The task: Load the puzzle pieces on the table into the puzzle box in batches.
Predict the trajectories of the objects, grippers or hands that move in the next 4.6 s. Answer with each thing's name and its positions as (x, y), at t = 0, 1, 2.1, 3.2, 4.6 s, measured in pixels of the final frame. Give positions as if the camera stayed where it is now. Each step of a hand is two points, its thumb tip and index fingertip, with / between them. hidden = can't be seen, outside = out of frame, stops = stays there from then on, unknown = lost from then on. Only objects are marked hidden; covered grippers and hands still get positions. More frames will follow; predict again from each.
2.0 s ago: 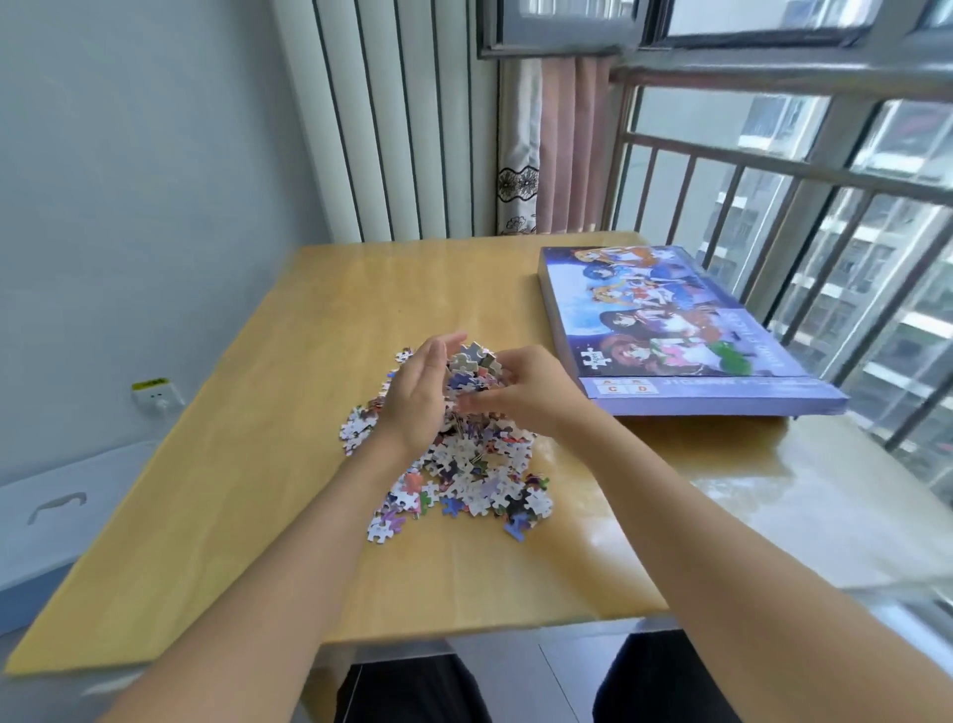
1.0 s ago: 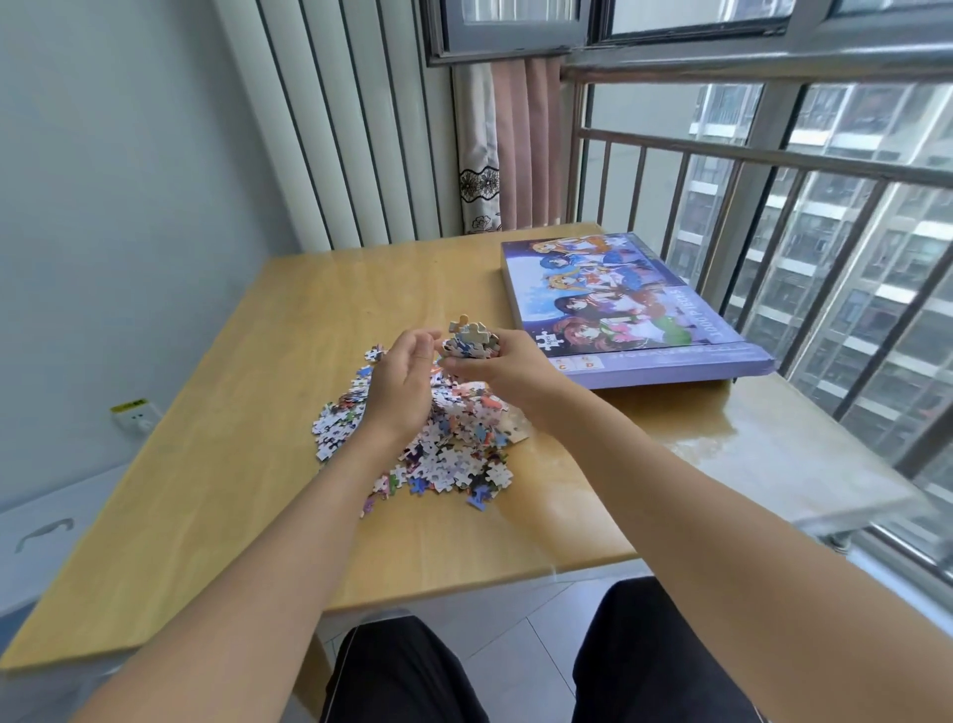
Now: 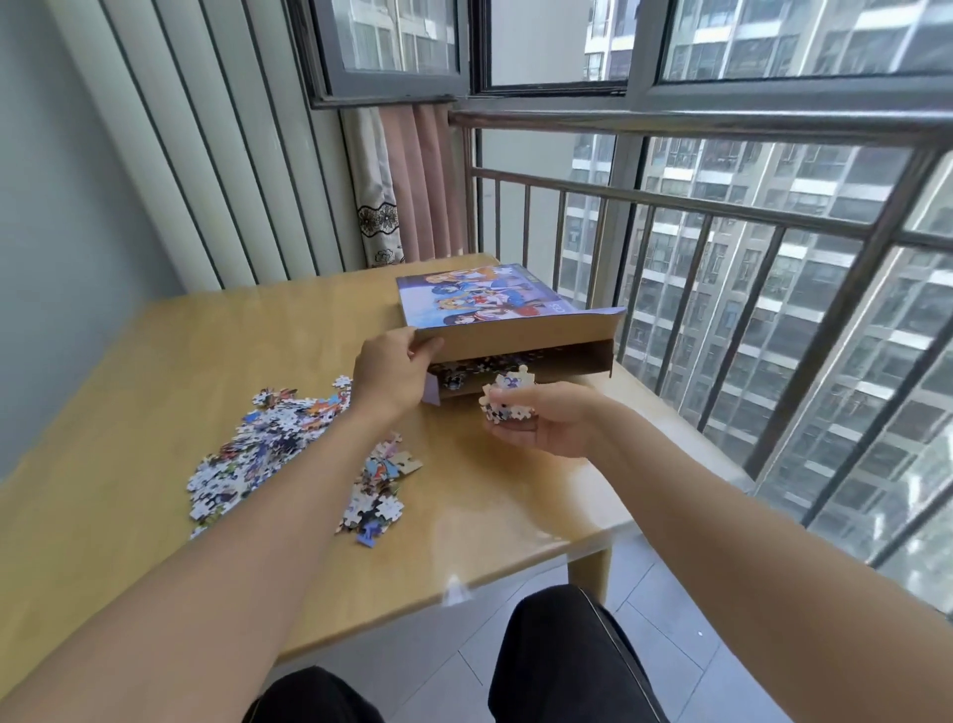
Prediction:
purple puzzle box: (496, 313) (496, 253) (484, 308) (476, 326) (476, 326)
pile of puzzle pieces: (290, 455) (290, 455) (290, 455) (270, 478) (293, 473)
handful of puzzle pieces: (508, 398) (451, 293) hidden hidden hidden
handful of puzzle pieces: hidden hidden hidden (310, 453) (343, 393)
left hand: (436, 335)/(429, 347) (401, 226)/(405, 231) (415, 327)/(417, 347) (287, 451)/(281, 420) (310, 398)/(306, 379)
right hand: (484, 396)/(489, 398) (498, 319)/(484, 291) (466, 377)/(465, 375) (275, 454)/(328, 439) (319, 409)/(329, 411)

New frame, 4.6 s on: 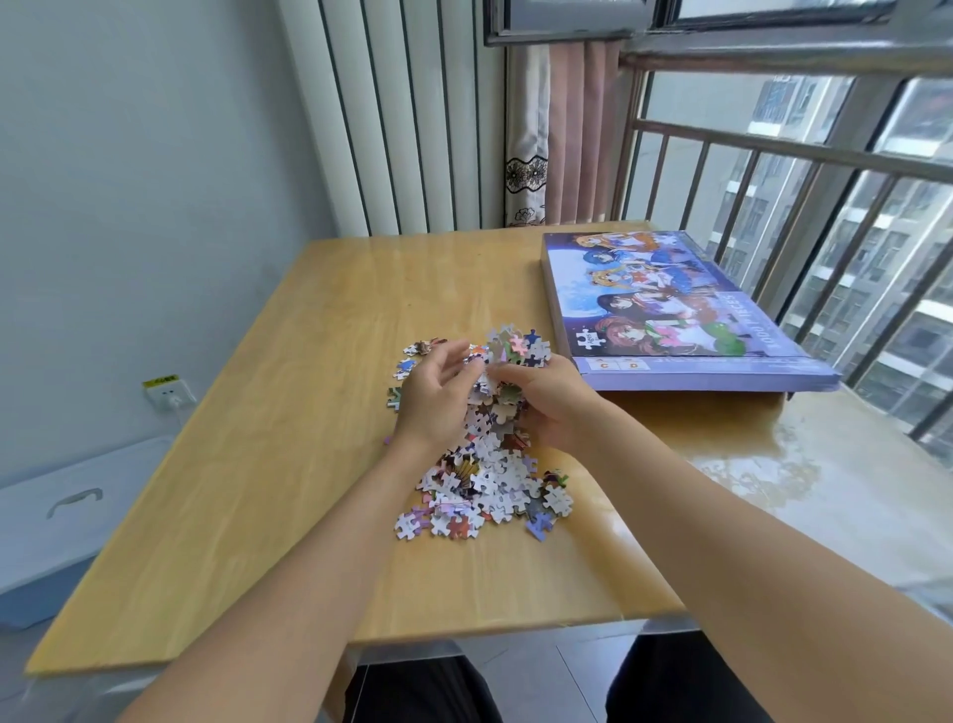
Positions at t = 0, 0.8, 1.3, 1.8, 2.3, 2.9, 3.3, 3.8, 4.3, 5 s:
purple puzzle box: (660, 306) (660, 306) (660, 306) (660, 306) (660, 306) (669, 309) (683, 292) (684, 288) (684, 289) (687, 273)
handful of puzzle pieces: (509, 361) (496, 346) (496, 364) (512, 372) (530, 352) (658, 448) (675, 382) (666, 354) (646, 348) hidden
left hand: (477, 361)/(472, 340) (469, 339)/(460, 318) (479, 353)/(477, 335) (428, 344)/(441, 335) (434, 364)/(462, 347) (594, 393)/(605, 361) (625, 303)/(611, 313) (625, 304)/(616, 312) (617, 302)/(612, 310) (633, 273)/(626, 279)
right hand: (484, 375)/(490, 378) (471, 360)/(485, 362) (478, 328)/(476, 356) (482, 372)/(488, 373) (506, 353)/(512, 357) (638, 444)/(636, 438) (660, 373)/(652, 375) (666, 343)/(664, 334) (688, 334)/(714, 315) (735, 313)/(725, 308)

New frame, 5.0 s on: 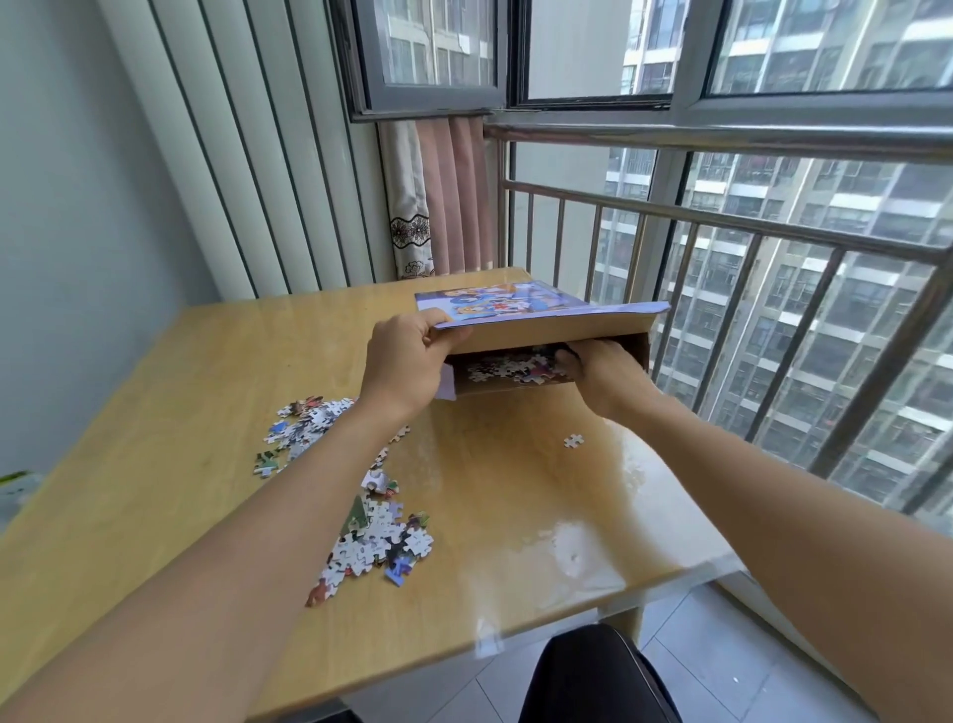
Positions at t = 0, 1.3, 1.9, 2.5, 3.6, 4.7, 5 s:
purple puzzle box: (521, 318) (511, 325) (514, 239) (513, 349) (513, 360) stops
pile of puzzle pieces: (350, 492) (350, 492) (350, 492) (350, 492) (301, 474) (319, 482) (316, 485)
handful of puzzle pieces: hidden hidden hidden hidden (327, 512) (344, 477) (341, 471)
left hand: (463, 324)/(462, 329) (436, 327)/(432, 338) (411, 176)/(416, 183) (441, 397)/(450, 395) (364, 539)/(320, 452) (357, 484)/(324, 437) (342, 476)/(315, 428)
right hand: (564, 348)/(561, 344) (499, 409)/(495, 388) (562, 257)/(548, 252) (405, 551)/(420, 484) (310, 526)/(362, 515) (344, 462)/(376, 445) (334, 451)/(352, 453)

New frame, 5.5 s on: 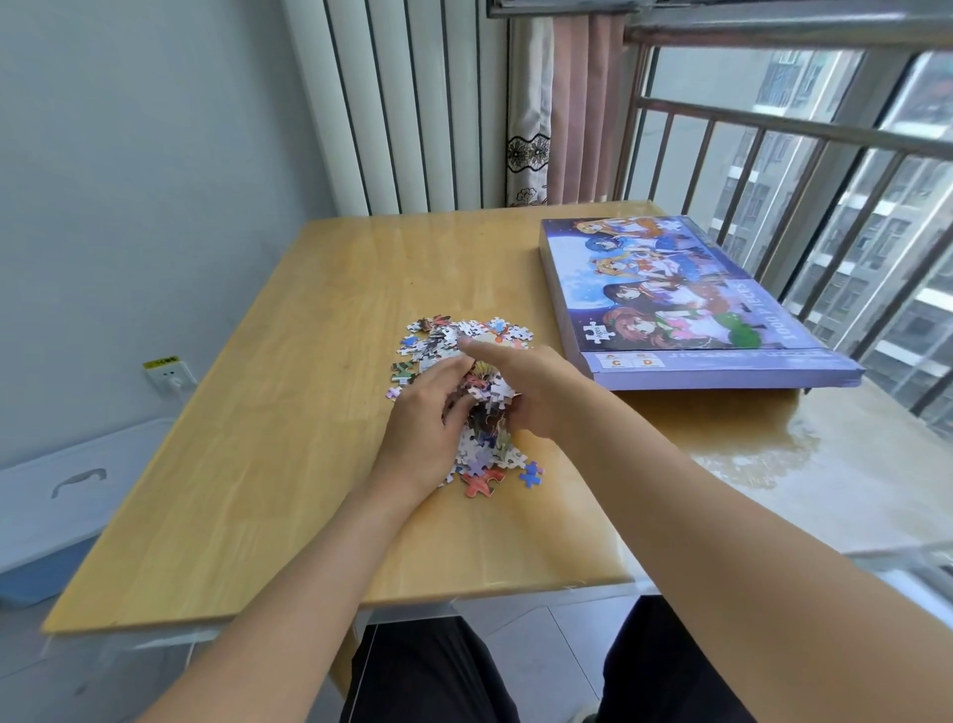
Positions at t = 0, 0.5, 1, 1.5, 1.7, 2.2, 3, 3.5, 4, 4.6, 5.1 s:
purple puzzle box: (670, 295) (670, 295) (670, 295) (680, 285) (684, 272) (704, 264) (694, 262) (686, 261) (718, 226) (708, 223) (669, 283)
handful of puzzle pieces: (484, 391) (496, 373) (547, 351) (671, 432) (702, 379) (709, 327) (706, 314) (683, 317) hidden hidden hidden
left hand: (462, 396)/(468, 360) (462, 385)/(452, 336) (491, 389)/(488, 339) (612, 334)/(603, 334) (617, 301)/(612, 293) (633, 276)/(629, 265) (633, 277)/(632, 266) (622, 267)/(614, 267) (622, 196)/(620, 202) (608, 191)/(603, 215) (597, 327)/(600, 346)
right hand: (450, 342)/(489, 363) (480, 361)/(495, 356) (544, 339)/(545, 336) (666, 424)/(657, 422) (698, 370)/(692, 369) (708, 311)/(708, 309) (760, 291)/(757, 271) (740, 318)/(738, 304) (768, 282)/(716, 266) (735, 265)/(711, 271) (657, 388)/(635, 368)

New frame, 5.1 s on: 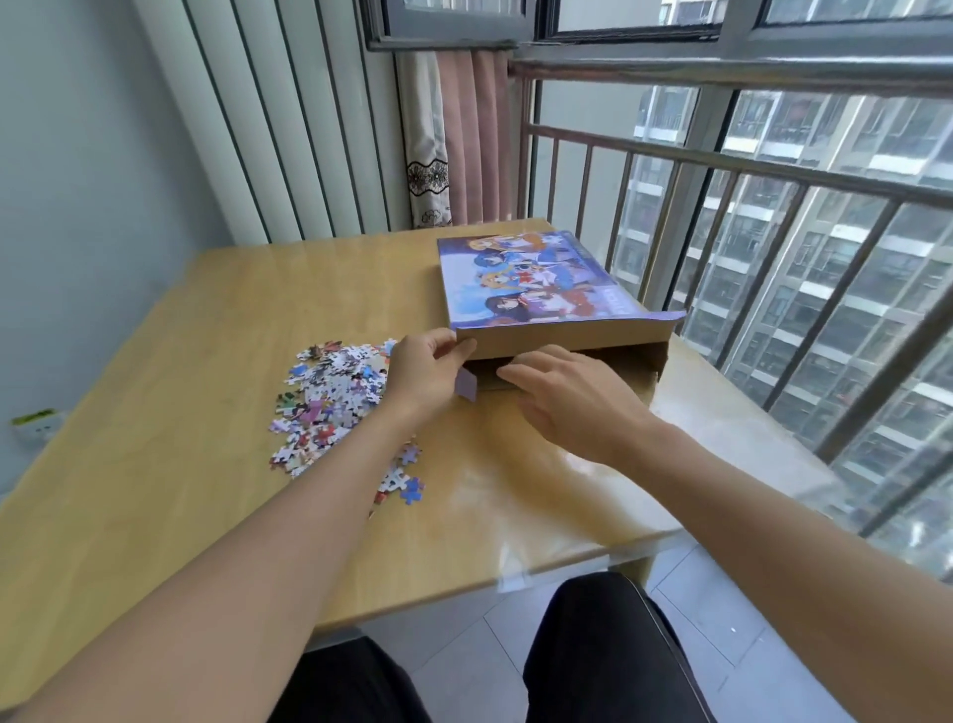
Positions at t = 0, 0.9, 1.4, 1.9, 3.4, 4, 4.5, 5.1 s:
pile of puzzle pieces: (335, 410) (295, 406) (306, 392) (308, 399) (344, 421) stops
handful of puzzle pieces: hidden hidden hidden (336, 399) (350, 389) (339, 392) (363, 368) (430, 438)
left hand: (471, 341)/(475, 359) (354, 433)/(322, 368) (365, 422)/(335, 366) (383, 423)/(318, 341) (340, 386)/(321, 359) (335, 388)/(316, 364) (321, 378)/(305, 361) (390, 420)/(393, 370)
right hand: (525, 394)/(507, 377) (330, 358)/(391, 330) (322, 372)/(373, 384) (311, 413)/(340, 374) (356, 352)/(337, 372) (316, 377)/(317, 381) (341, 366)/(345, 363) (422, 454)/(409, 443)

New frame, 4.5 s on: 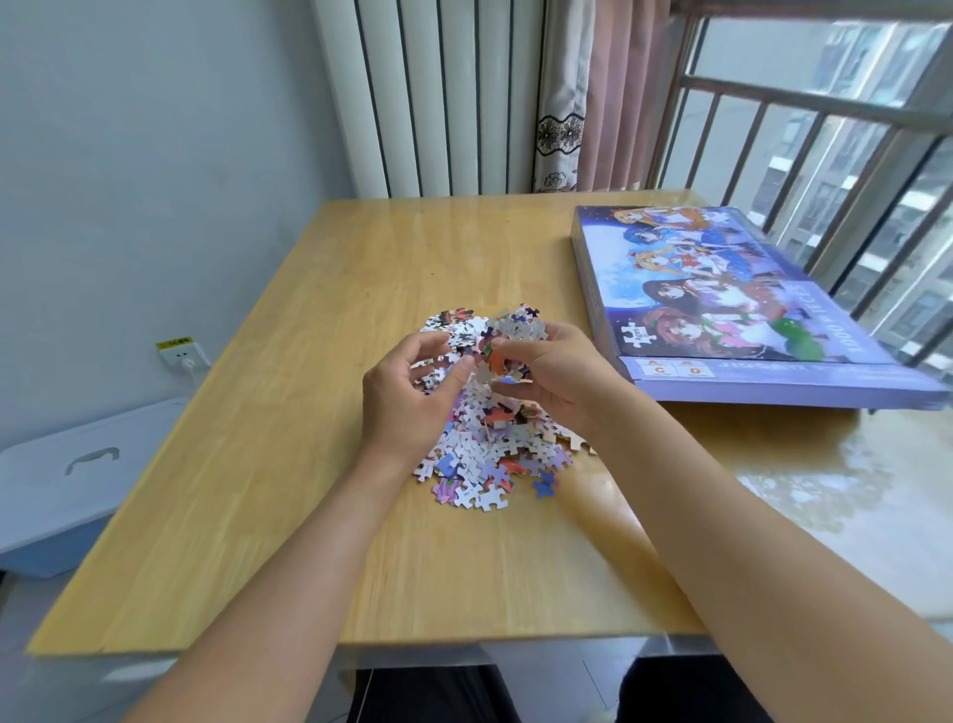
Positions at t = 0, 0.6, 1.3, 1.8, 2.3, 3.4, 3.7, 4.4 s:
purple puzzle box: (715, 298) (715, 298) (736, 269) (771, 256) (776, 260) (797, 150) (791, 227) (729, 296)
pile of puzzle pieces: (484, 425) (484, 425) (484, 425) (484, 425) (484, 425) (484, 425) (484, 425) (504, 426)
handful of puzzle pieces: (511, 350) (596, 448) (755, 393) (760, 323) (730, 312) hidden hidden hidden
left hand: (470, 357)/(452, 336) (539, 414)/(549, 358) (688, 284)/(674, 279) (720, 251)/(696, 259) (718, 254)/(706, 253) (728, 38)/(708, 52) (692, 180)/(694, 188) (535, 350)/(530, 317)
right hand: (490, 345)/(490, 342) (587, 466)/(568, 448) (741, 388)/(716, 383) (744, 296)/(740, 292) (813, 313)/(791, 254) (850, 165)/(827, 168) (800, 279)/(774, 292) (533, 490)/(575, 394)

